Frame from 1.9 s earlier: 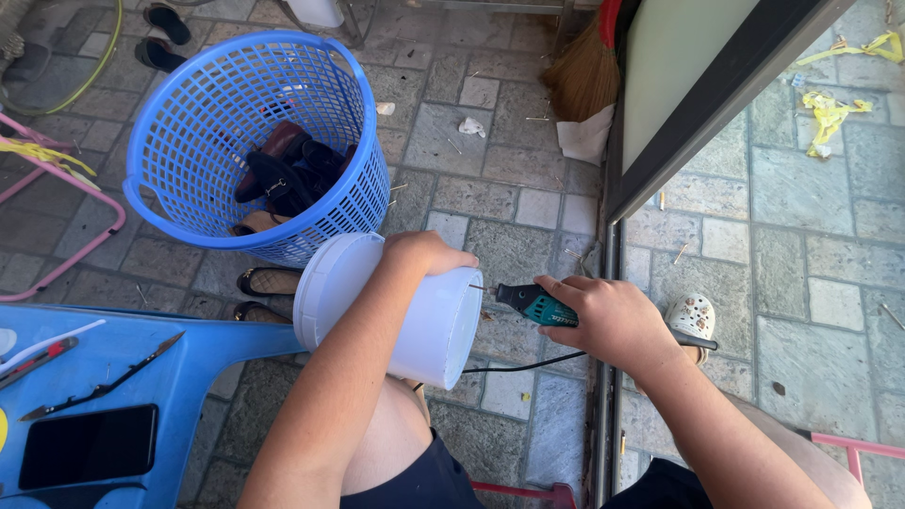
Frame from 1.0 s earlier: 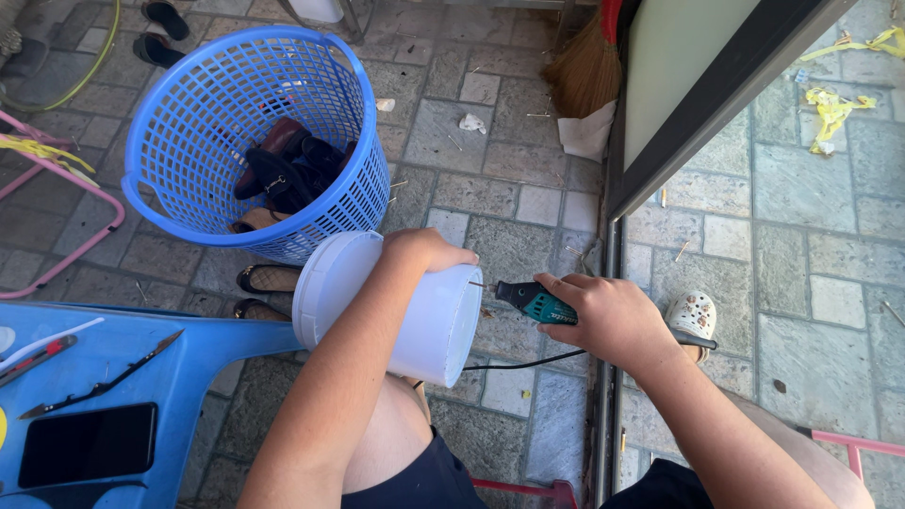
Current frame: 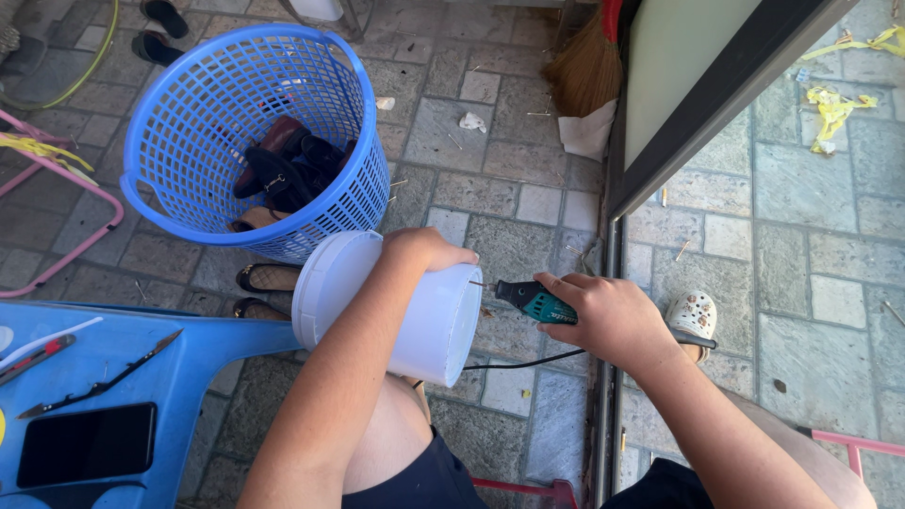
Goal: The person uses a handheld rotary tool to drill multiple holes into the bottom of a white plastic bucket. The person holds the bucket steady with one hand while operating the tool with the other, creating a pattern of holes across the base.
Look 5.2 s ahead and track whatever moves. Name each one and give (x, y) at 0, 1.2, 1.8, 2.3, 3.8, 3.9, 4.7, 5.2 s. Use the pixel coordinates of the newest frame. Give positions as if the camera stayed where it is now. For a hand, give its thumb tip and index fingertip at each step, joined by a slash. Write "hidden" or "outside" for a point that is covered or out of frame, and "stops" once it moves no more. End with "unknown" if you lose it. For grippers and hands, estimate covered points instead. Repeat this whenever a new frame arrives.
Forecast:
white plastic bucket: (390, 308) (396, 309) (395, 307) (385, 304) (373, 301) (375, 303) (381, 309) (380, 309)
teal and black corded rotary tool: (561, 307) (556, 308) (593, 271) (564, 269) (580, 257) (583, 260) (555, 320) (553, 322)
left hand: (474, 264)/(438, 259) (482, 267)/(447, 260) (482, 274)/(439, 271) (483, 277)/(435, 266) (457, 251)/(414, 256) (458, 252)/(412, 255) (465, 265)/(423, 257) (466, 266)/(425, 259)
right hand: (543, 331)/(538, 271) (541, 333)/(533, 270) (589, 247)/(577, 245) (565, 262)/(559, 249) (589, 259)/(570, 232) (579, 273)/(574, 233) (538, 346)/(530, 280) (536, 348)/(530, 283)

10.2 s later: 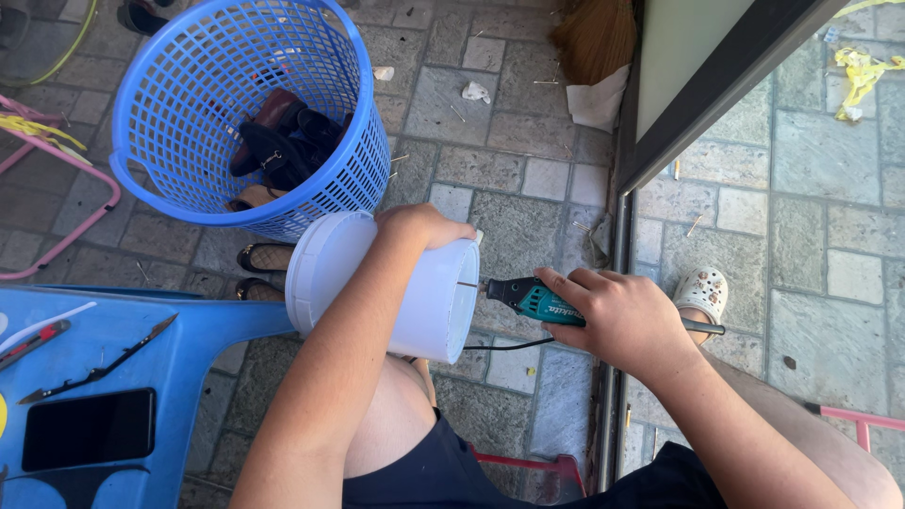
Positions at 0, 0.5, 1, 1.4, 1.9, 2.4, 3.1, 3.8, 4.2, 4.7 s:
white plastic bucket: (386, 287) (388, 286) (399, 292) (395, 291) (447, 251) (499, 264) (513, 274) (505, 281) (513, 281) (517, 319)
teal and black corded rotary tool: (563, 305) (563, 306) (554, 309) (624, 282) (587, 284) (566, 282) (584, 291) (554, 276) (573, 273) (567, 273)
left hand: (475, 239)/(436, 233) (473, 240)/(437, 236) (485, 247)/(448, 240) (468, 239)/(440, 250) (422, 196)/(428, 209) (473, 233)/(484, 222) (482, 259)/(478, 243) (584, 311)/(571, 264) (499, 285)/(467, 263) (479, 312)/(485, 274)
right hand: (547, 331)/(539, 265) (546, 331)/(538, 265) (539, 337)/(530, 272) (605, 304)/(621, 253) (592, 277)/(600, 249) (571, 273)/(581, 255) (604, 281)/(588, 258) (540, 294)/(543, 252) (545, 275)/(566, 250) (540, 284)/(557, 261)

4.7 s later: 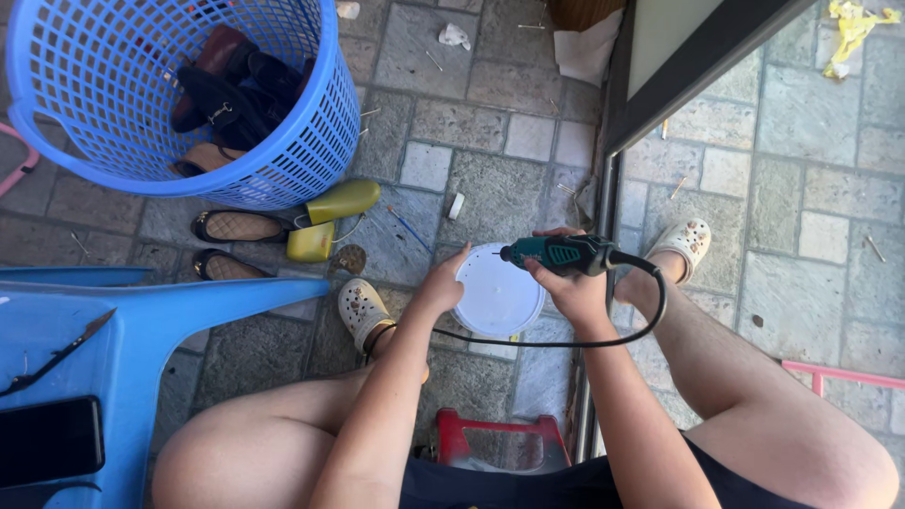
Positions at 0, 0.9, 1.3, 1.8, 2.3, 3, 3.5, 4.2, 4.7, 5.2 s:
teal and black corded rotary tool: (560, 254) (555, 257) (552, 255) (548, 254) (544, 254) (540, 251) (540, 251) (545, 256) (565, 261) (561, 256)
left hand: (456, 283)/(462, 240) (460, 298)/(453, 264) stops
right hand: (529, 267)/(550, 240) (526, 263)/(548, 242) (521, 262)/(542, 239) (516, 262)/(534, 239) (512, 263)/(531, 238) (508, 262)/(525, 238) (508, 262)/(524, 237) (511, 268)/(530, 244) (532, 269)/(554, 248) (529, 263)/(552, 241)

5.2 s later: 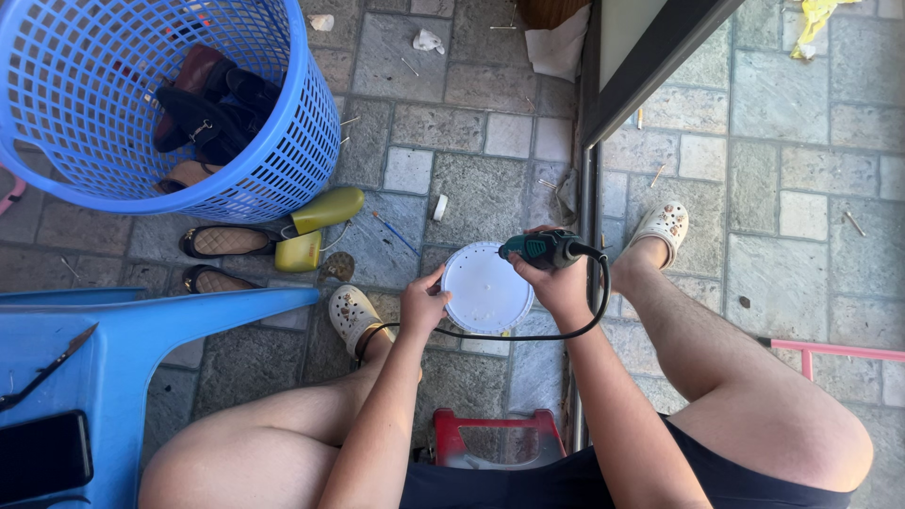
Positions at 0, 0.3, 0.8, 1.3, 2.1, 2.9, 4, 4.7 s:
teal and black corded rotary tool: (540, 250) (538, 248) (538, 248) (533, 250) (559, 258) (556, 255) (552, 252) (570, 269)
right hand: (510, 260)/(531, 237) (509, 260)/(525, 237) (507, 260)/(525, 237) (507, 263)/(523, 240) (528, 265)/(547, 243) (526, 263)/(544, 241) (519, 264)/(537, 242) (540, 275)/(559, 254)

